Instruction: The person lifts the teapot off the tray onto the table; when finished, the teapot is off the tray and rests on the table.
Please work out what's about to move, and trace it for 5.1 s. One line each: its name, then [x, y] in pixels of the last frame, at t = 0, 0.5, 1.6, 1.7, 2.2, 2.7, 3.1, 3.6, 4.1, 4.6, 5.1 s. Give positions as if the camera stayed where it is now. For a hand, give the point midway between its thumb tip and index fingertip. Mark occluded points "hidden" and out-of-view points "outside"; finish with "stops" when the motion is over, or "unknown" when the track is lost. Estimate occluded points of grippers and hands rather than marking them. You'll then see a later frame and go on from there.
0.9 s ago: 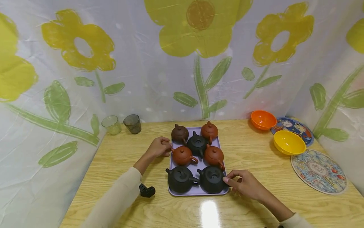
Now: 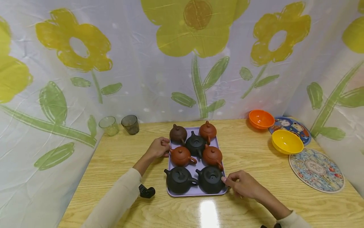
flat black teapot: [211, 180] [213, 180] [221, 168] [223, 165] [227, 148] [231, 136] [230, 132] [228, 129] [227, 128] stops
right hand: [220, 183] [220, 182] [229, 168] [232, 164] [236, 149] [237, 135] [236, 131] [233, 128] [232, 127] stops

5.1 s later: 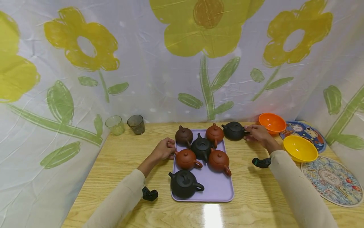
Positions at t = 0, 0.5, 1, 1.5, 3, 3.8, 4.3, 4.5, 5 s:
red clay teapot: [218, 160] [218, 160] [218, 160] [218, 160] [219, 161] [222, 165] [229, 158] [231, 154] [234, 150]
right hand: [239, 128] [239, 127] [244, 127] [235, 149] [220, 170] [227, 167] [235, 155] [236, 152] [240, 148]

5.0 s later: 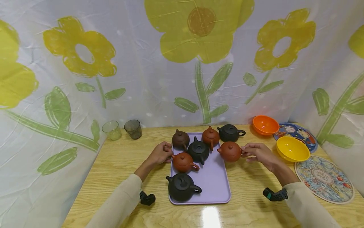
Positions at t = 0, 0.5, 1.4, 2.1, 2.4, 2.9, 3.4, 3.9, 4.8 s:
right hand: [235, 149] [236, 145] [237, 145] [237, 147] [240, 145] [236, 146] [209, 172] [193, 185] [190, 187]

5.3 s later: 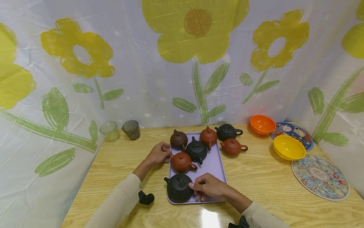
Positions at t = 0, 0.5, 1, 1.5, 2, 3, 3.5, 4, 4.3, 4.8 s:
large black teapot: [180, 187] [187, 186] [201, 184] [218, 180] [232, 172] [237, 169] stops
right hand: [188, 188] [198, 186] [212, 183] [229, 177] [241, 171] [246, 168] [246, 168] [245, 168] [245, 167] [244, 155]

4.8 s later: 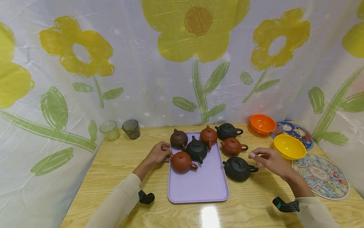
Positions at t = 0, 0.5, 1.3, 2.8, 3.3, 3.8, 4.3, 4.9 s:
round red clay teapot: [181, 161] [181, 161] [181, 161] [184, 167] [189, 167] [199, 174] [214, 182] [239, 191]
right hand: [244, 155] [218, 162] [191, 167] [188, 172] [196, 173] [208, 178] [225, 184] [250, 192]

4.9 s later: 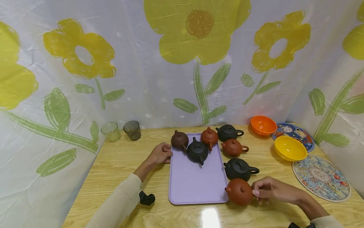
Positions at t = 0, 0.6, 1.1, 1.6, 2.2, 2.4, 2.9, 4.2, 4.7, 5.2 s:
small black teapot: [197, 151] [197, 151] [197, 151] [197, 151] [197, 151] [196, 152] [197, 151] [200, 157] [213, 154] [237, 139]
right hand: [250, 194] [255, 195] [256, 186] [230, 160] [202, 152] [199, 154] [196, 160] [204, 159] [220, 155] [244, 142]

